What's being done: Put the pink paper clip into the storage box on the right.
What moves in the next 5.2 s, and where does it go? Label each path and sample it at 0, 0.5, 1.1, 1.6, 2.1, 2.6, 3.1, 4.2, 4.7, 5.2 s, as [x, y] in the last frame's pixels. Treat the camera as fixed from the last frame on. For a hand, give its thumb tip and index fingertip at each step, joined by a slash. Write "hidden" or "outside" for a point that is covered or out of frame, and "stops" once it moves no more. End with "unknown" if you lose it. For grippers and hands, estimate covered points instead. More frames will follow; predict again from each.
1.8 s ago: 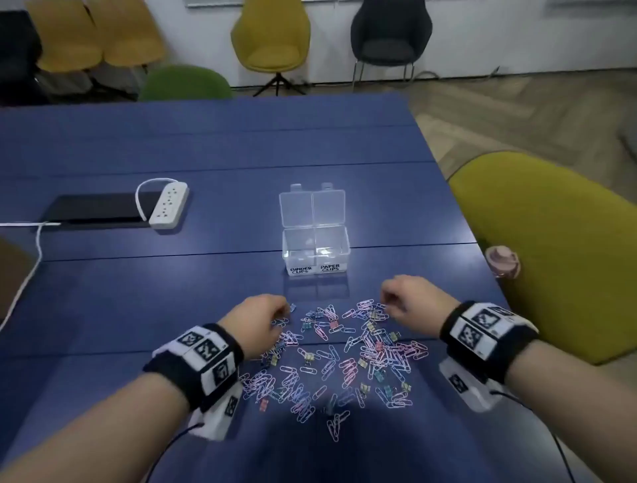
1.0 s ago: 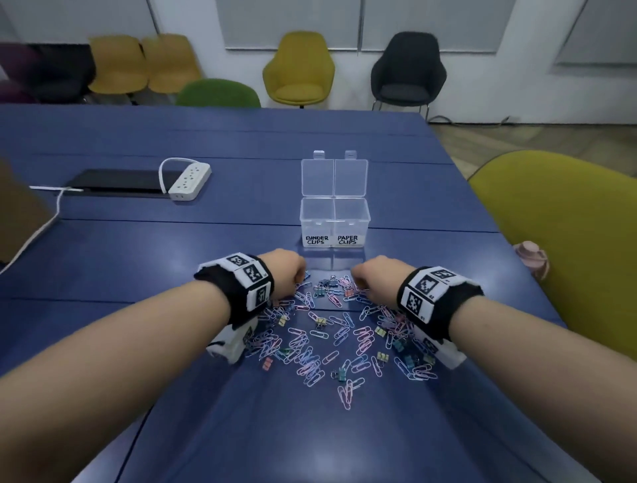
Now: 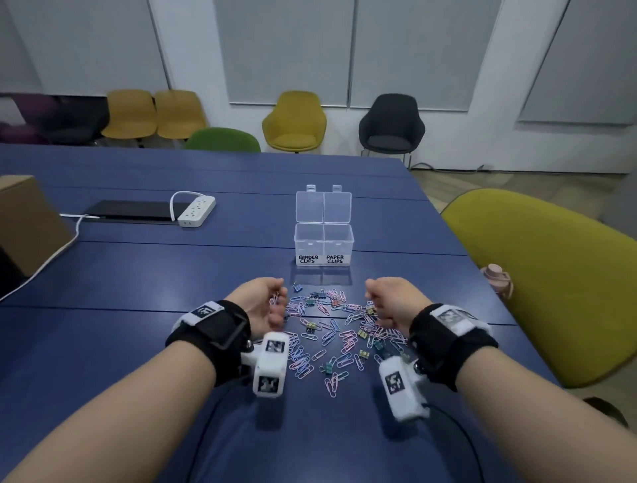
bunch of blue and pink paper clips: [275, 299] hidden hidden [269, 311] [284, 317] hidden hidden hidden hidden hidden
bunch of pink paper clips: hidden hidden hidden [374, 309] [407, 304] hidden hidden hidden hidden [332, 253]
left hand: [285, 285]/[285, 294] [299, 347]/[291, 337] [297, 324]/[292, 328] [275, 299]/[276, 300] [286, 300]/[300, 302] [339, 305]/[327, 317] [351, 321]/[341, 318] [336, 255]/[329, 258] [318, 185]/[340, 204] [304, 235]/[313, 238]
right hand: [366, 294]/[365, 303] [347, 342]/[339, 330] [350, 328]/[340, 328] [369, 301]/[371, 298] [397, 286]/[399, 294] [388, 309]/[407, 311] [388, 331]/[391, 332] [369, 279]/[371, 278] [345, 191]/[339, 199] [355, 198]/[352, 209]

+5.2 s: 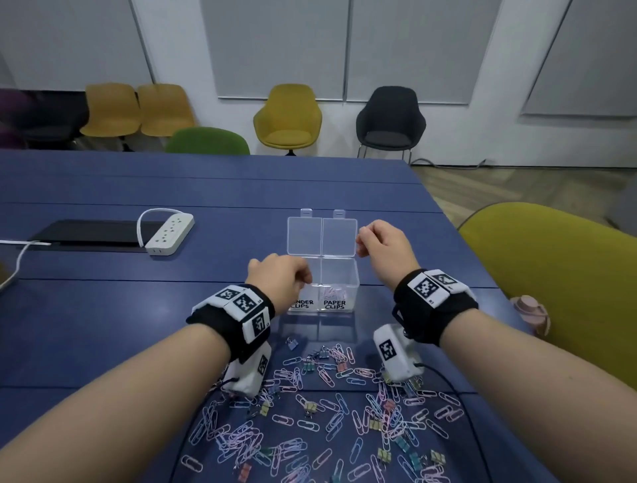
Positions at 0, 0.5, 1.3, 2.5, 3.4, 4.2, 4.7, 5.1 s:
bunch of mostly blue paper clips: hidden hidden hidden hidden [313, 366] [313, 367] [312, 367] [281, 375]
bunch of mostly pink paper clips: hidden hidden hidden hidden [450, 385] hidden hidden [397, 388]
left hand: [299, 274]/[310, 277] [290, 376]/[296, 359] [289, 362]/[299, 365] [341, 421]/[339, 405] [316, 349]/[320, 357] [360, 396]/[361, 404] [325, 360]/[320, 359] [294, 354]/[292, 359]
right hand: [364, 228]/[361, 244] [354, 383]/[358, 356] [360, 380]/[354, 384] [394, 416]/[380, 404] [454, 375]/[461, 371] [405, 411]/[400, 416] [394, 389]/[418, 384] [396, 383]/[405, 382]

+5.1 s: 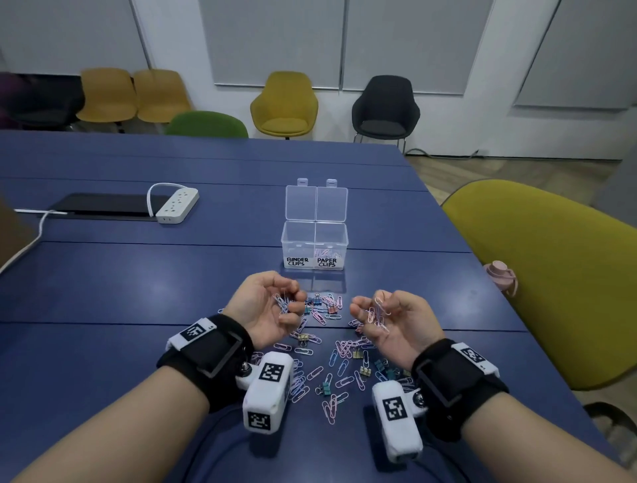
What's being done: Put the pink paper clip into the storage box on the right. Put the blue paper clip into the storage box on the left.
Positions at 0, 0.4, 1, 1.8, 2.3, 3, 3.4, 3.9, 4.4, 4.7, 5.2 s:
bunch of mostly blue paper clips: [283, 304] hidden hidden [272, 313] [278, 307] hidden hidden hidden hidden hidden hidden
bunch of mostly pink paper clips: [377, 314] hidden hidden hidden [375, 299] hidden hidden hidden hidden hidden hidden
left hand: [293, 288]/[292, 291] [304, 323]/[283, 338] [291, 358]/[291, 359] [279, 299]/[280, 306] [300, 298]/[296, 304] [313, 182]/[328, 202] [261, 248]/[263, 253] [219, 332]/[224, 314] [232, 322]/[234, 318] [229, 311]/[232, 309] [210, 264]/[203, 274]
right hand: [377, 310]/[384, 308] [328, 336]/[342, 337] [340, 359]/[333, 355] [339, 347]/[342, 345] [366, 278]/[369, 286] [339, 177]/[331, 184] [337, 200]/[331, 210] [286, 334]/[286, 320] [293, 313]/[284, 320] [293, 312]/[289, 317] [292, 274]/[298, 266]

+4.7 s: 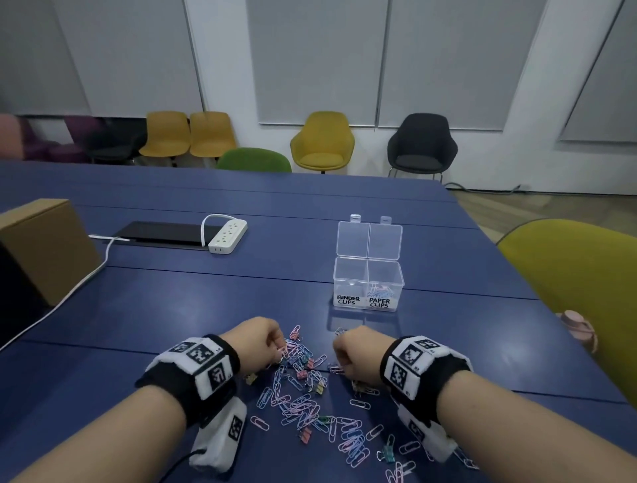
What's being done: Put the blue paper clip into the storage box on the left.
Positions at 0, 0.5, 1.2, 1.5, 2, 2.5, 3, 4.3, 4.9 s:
small bunch of pastel paper clips: hidden [248, 325] [258, 323] [262, 322] [268, 320] hidden hidden hidden hidden
bunch of pink paper clips: hidden [359, 302] [366, 317] [369, 322] [374, 331] hidden hidden hidden hidden
left hand: [280, 350]/[283, 349] [265, 301]/[259, 310] [279, 358]/[270, 352] [276, 344]/[273, 347] [278, 309]/[270, 318] [329, 317]/[318, 341] [335, 360]/[339, 367] [379, 326]/[368, 345] [417, 413]/[407, 398]
right hand: [346, 358]/[344, 363] [353, 318]/[358, 310] [292, 352]/[289, 347] [304, 346]/[312, 351] [364, 311]/[373, 321] [353, 342]/[360, 352] [369, 364]/[355, 356] [477, 357]/[473, 358] [474, 412]/[482, 396]

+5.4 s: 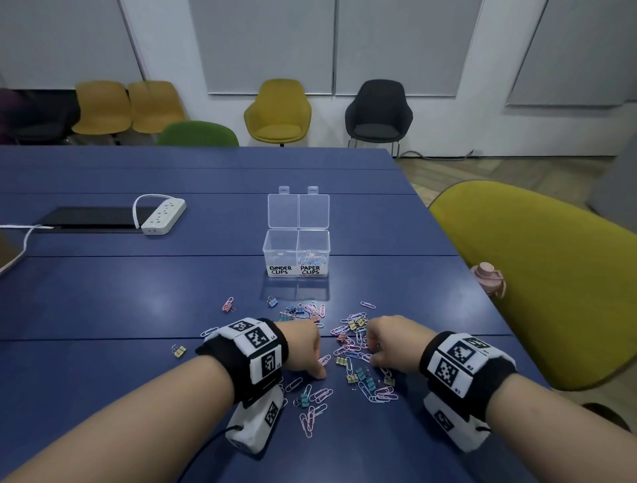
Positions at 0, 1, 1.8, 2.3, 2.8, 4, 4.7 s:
bunch of pink paper clips: hidden [349, 313] [307, 253] hidden hidden hidden hidden
left hand: [326, 374]/[312, 368] [294, 314]/[294, 316] [291, 217]/[295, 224] [305, 296]/[325, 297] [314, 306]/[320, 300] [321, 348]/[313, 340] [318, 346]/[303, 339]
right hand: [371, 355]/[371, 349] [340, 307]/[349, 301] [323, 198]/[317, 208] [360, 303]/[367, 300] [336, 323]/[332, 317] [376, 343]/[386, 329] [377, 341]/[380, 342]

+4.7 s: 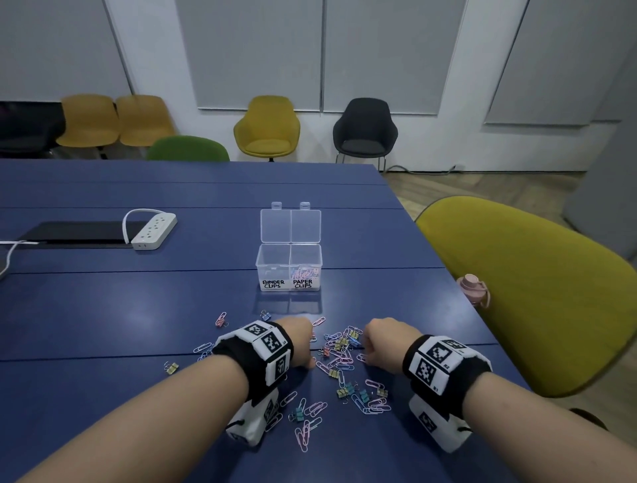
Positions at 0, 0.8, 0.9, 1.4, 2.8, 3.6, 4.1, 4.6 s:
bunch of pink and blue paper clips: hidden [284, 341] hidden hidden [259, 358] hidden hidden [257, 368]
left hand: [312, 360]/[297, 353] [298, 319]/[291, 326] [299, 310]/[283, 326] [333, 414]/[307, 407] [279, 339]/[279, 338] [285, 404]/[270, 396] [272, 397]/[267, 402] [267, 356]/[265, 359]
right hand: [369, 353]/[372, 354] [378, 338]/[374, 328] [374, 333]/[374, 337] [374, 410]/[376, 399] [348, 356]/[357, 360] [311, 394]/[308, 391] [310, 403]/[309, 402] [335, 396]/[342, 402]

